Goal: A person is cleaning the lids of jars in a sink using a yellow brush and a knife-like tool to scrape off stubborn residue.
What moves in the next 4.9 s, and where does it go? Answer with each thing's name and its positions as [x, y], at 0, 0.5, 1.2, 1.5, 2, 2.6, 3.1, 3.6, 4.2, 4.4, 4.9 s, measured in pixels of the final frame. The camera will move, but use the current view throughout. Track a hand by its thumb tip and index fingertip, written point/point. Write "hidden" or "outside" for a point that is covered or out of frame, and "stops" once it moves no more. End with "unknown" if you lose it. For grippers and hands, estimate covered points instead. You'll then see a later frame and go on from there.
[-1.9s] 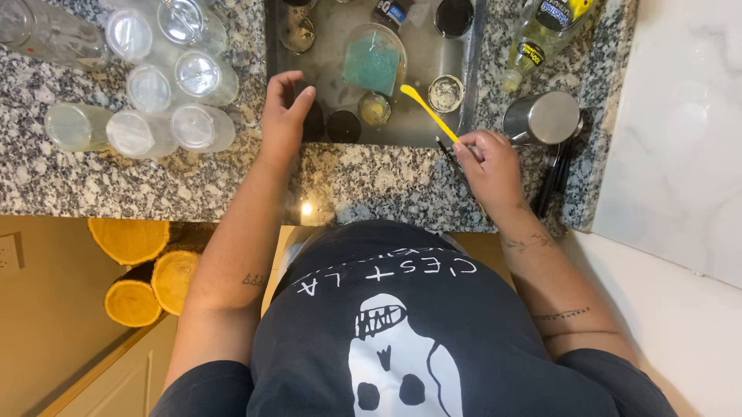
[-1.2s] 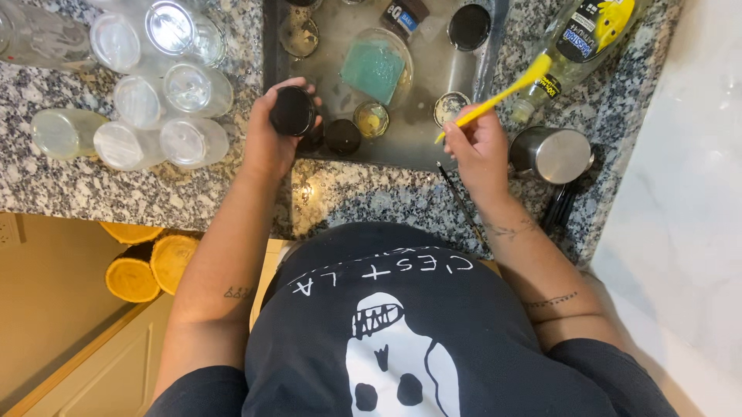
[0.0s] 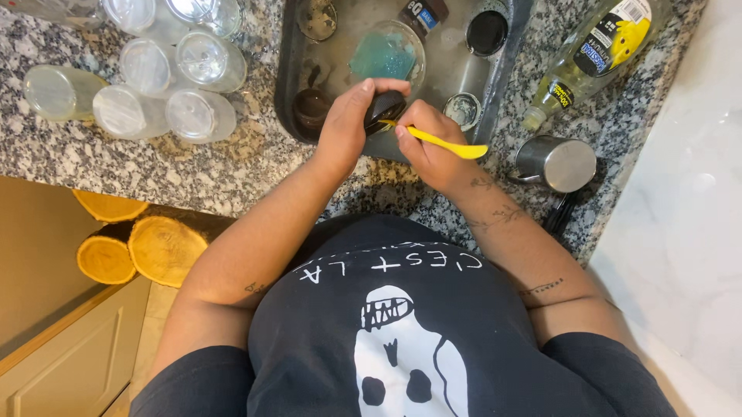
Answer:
black jar lid: [384, 111] [384, 111] [379, 111] [369, 110] [364, 107] [361, 106] [358, 101] [357, 94] [345, 93] [341, 97] [346, 106]
yellow plastic scraping tool: [434, 139] [443, 130] [441, 133] [431, 134] [423, 145] [422, 145] [414, 140] [412, 133] [432, 87] [396, 176] [392, 187]
left hand: [370, 83]/[406, 89] [369, 84]/[407, 88] [359, 84]/[404, 88] [346, 83]/[388, 84] [340, 81]/[382, 78] [339, 83]/[371, 76] [335, 79]/[365, 72] [339, 73]/[361, 61] [327, 68]/[348, 61] [327, 74]/[345, 68] [328, 73]/[365, 80]
right hand: [399, 129]/[403, 133] [401, 122]/[401, 129] [397, 124]/[397, 130] [390, 126]/[389, 132] [391, 130]/[395, 134] [389, 130]/[388, 132] [378, 129]/[380, 131] [380, 125]/[381, 126] [424, 111]/[424, 120] [397, 183]/[405, 183] [460, 204]/[466, 203]

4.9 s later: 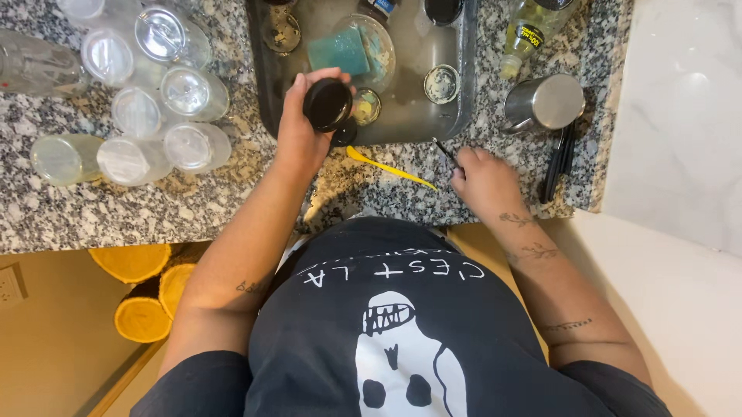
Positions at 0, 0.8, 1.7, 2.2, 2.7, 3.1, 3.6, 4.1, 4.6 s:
black jar lid: [327, 104] [344, 114] [333, 104] [329, 106] [325, 107] [320, 111] [339, 116] [330, 104] [339, 110]
thin black-handled paintbrush: [450, 156] [396, 124] [387, 118] [381, 110] [368, 108] [355, 104] [377, 99] [408, 101] [441, 115]
left hand: [302, 77]/[338, 75] [330, 89]/[354, 86] [316, 81]/[340, 74] [302, 84]/[334, 76] [293, 85]/[329, 79] [290, 86]/[331, 84] [295, 77]/[359, 90] [299, 87]/[331, 69] [325, 104]/[343, 75]
right hand: [461, 173]/[465, 170] [382, 119]/[380, 128] [372, 112]/[372, 118] [372, 107]/[368, 82] [362, 103]/[356, 92] [344, 103]/[337, 101] [368, 97]/[356, 99] [412, 95]/[405, 101] [432, 111]/[415, 96]

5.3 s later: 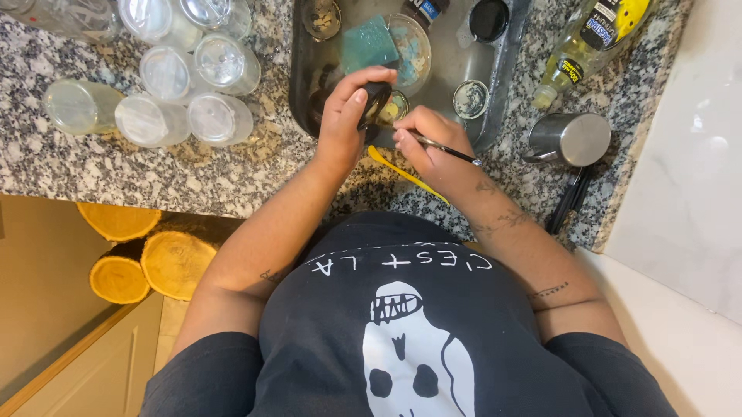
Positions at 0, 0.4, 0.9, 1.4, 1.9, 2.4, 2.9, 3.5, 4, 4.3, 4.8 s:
black jar lid: [373, 103] [377, 99] [368, 98] [378, 110] [357, 117] [369, 117] stops
yellow plastic scraping tool: [407, 175] [407, 175] [407, 175] [407, 175] [452, 159] [439, 150] [437, 150] [434, 152] [428, 156] stops
thin black-handled paintbrush: [431, 142] [425, 138] [446, 154] [459, 173] hidden hidden hidden hidden hidden hidden hidden
left hand: [366, 90]/[387, 76] [367, 89]/[391, 69] [354, 80]/[380, 69] [369, 95]/[392, 85] [347, 106]/[375, 84] [360, 101]/[387, 84] [366, 100]/[390, 83] [368, 103]/[392, 86] [371, 104]/[393, 87] [367, 107]/[390, 91] [367, 106]/[388, 92]
right hand: [402, 134]/[397, 133] [395, 131]/[393, 137] [422, 142]/[412, 143] [453, 188]/[441, 175] [432, 167]/[439, 170] [404, 132]/[404, 132] [403, 133]/[401, 131] [401, 135]/[400, 135] [396, 136]/[399, 139] [391, 141]/[394, 144] [387, 137]/[395, 141]

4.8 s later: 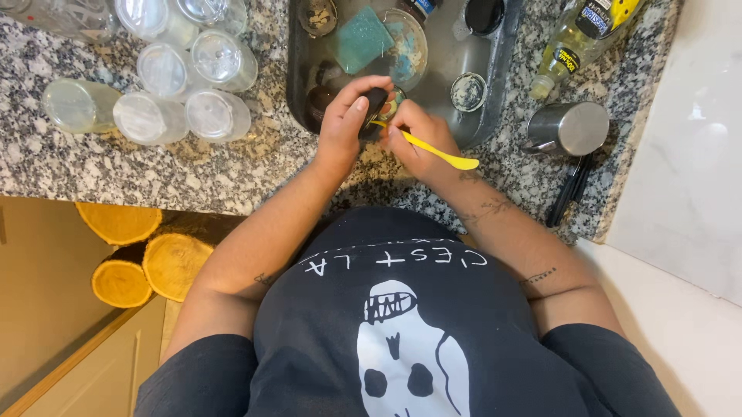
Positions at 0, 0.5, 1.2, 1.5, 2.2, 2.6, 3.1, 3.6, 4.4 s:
black jar lid: [372, 109] [368, 109] [367, 108] [363, 107] [362, 102] [359, 102] [358, 98] [362, 97] [412, 32]
left hand: [366, 98]/[387, 84] [361, 96]/[382, 81] [355, 89]/[381, 76] [344, 87]/[374, 73] [342, 83]/[373, 66] [336, 81]/[368, 64] [331, 75]/[367, 60] [343, 77]/[371, 60] outside
right hand: [387, 130]/[395, 134] [387, 134]/[390, 135] [399, 128]/[396, 124] [399, 133]/[400, 130] [401, 123]/[401, 122] stops

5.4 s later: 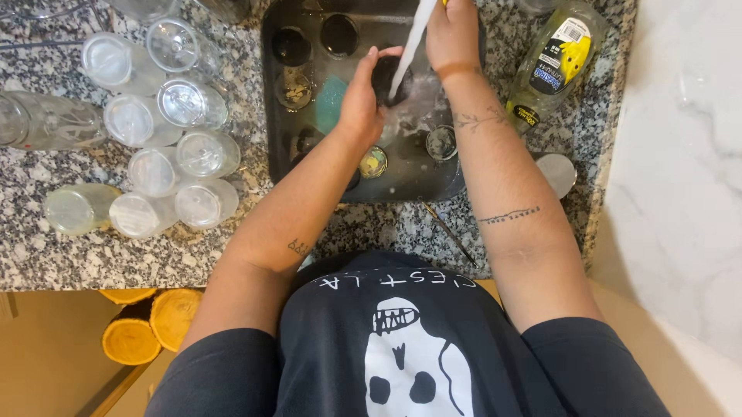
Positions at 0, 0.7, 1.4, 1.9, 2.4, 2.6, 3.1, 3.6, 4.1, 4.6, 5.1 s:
black jar lid: [391, 80] [396, 95] [365, 105] [353, 125] [358, 136] [358, 142] [344, 150] [349, 159] [353, 151] [353, 142] [353, 140]
yellow plastic scraping tool: [445, 3] [454, 29] [464, 59] [440, 129] [432, 153] [427, 161] [431, 165] [401, 203] [401, 191] [411, 162] [407, 158]
left hand: [375, 51]/[403, 57] [379, 57]/[419, 73] [334, 77]/[381, 70] [342, 103]/[364, 99] [354, 133]/[365, 104] [355, 142]/[367, 108] [329, 147]/[361, 117] [337, 151]/[360, 123] [343, 141]/[366, 123] [338, 126]/[365, 112] [340, 126]/[364, 110]
right hand: outside/[435, 15] outside/[459, 18] [441, 50]/[425, 67] [412, 119]/[404, 118] [394, 150]/[393, 146] [393, 153]/[391, 150] [400, 159]/[392, 156] [377, 187]/[373, 177] [375, 171]/[374, 168] [379, 156]/[380, 154] [373, 152]/[380, 152]

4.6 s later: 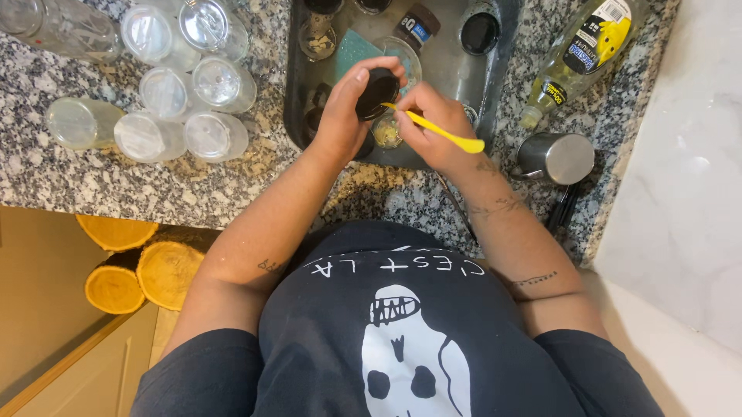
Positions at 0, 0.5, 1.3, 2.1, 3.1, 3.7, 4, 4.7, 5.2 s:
black jar lid: [378, 94] [377, 93] [375, 93] [369, 96] [379, 102] [371, 98] [348, 99] [368, 124] [360, 120]
yellow plastic scraping tool: [432, 126] [428, 122] [424, 120] [432, 127] [423, 150] [439, 141] [417, 151] [400, 198] [400, 198]
thin black-handled paintbrush: [453, 202] hidden hidden hidden hidden hidden hidden [447, 185] [436, 173]
left hand: [366, 72]/[395, 64] [367, 74]/[393, 64] [364, 72]/[389, 64] [346, 74]/[383, 68] [370, 81]/[396, 86] [356, 73]/[384, 75] [320, 73]/[359, 67] [356, 92]/[388, 96] [335, 89]/[375, 93]
right hand: [400, 116]/[402, 114] [395, 111]/[402, 113] [389, 109]/[399, 113] [389, 117]/[392, 117] [396, 130]/[398, 127] [402, 117]/[403, 126] [406, 154]/[414, 155] [440, 197]/[451, 186] [453, 150]/[442, 137]

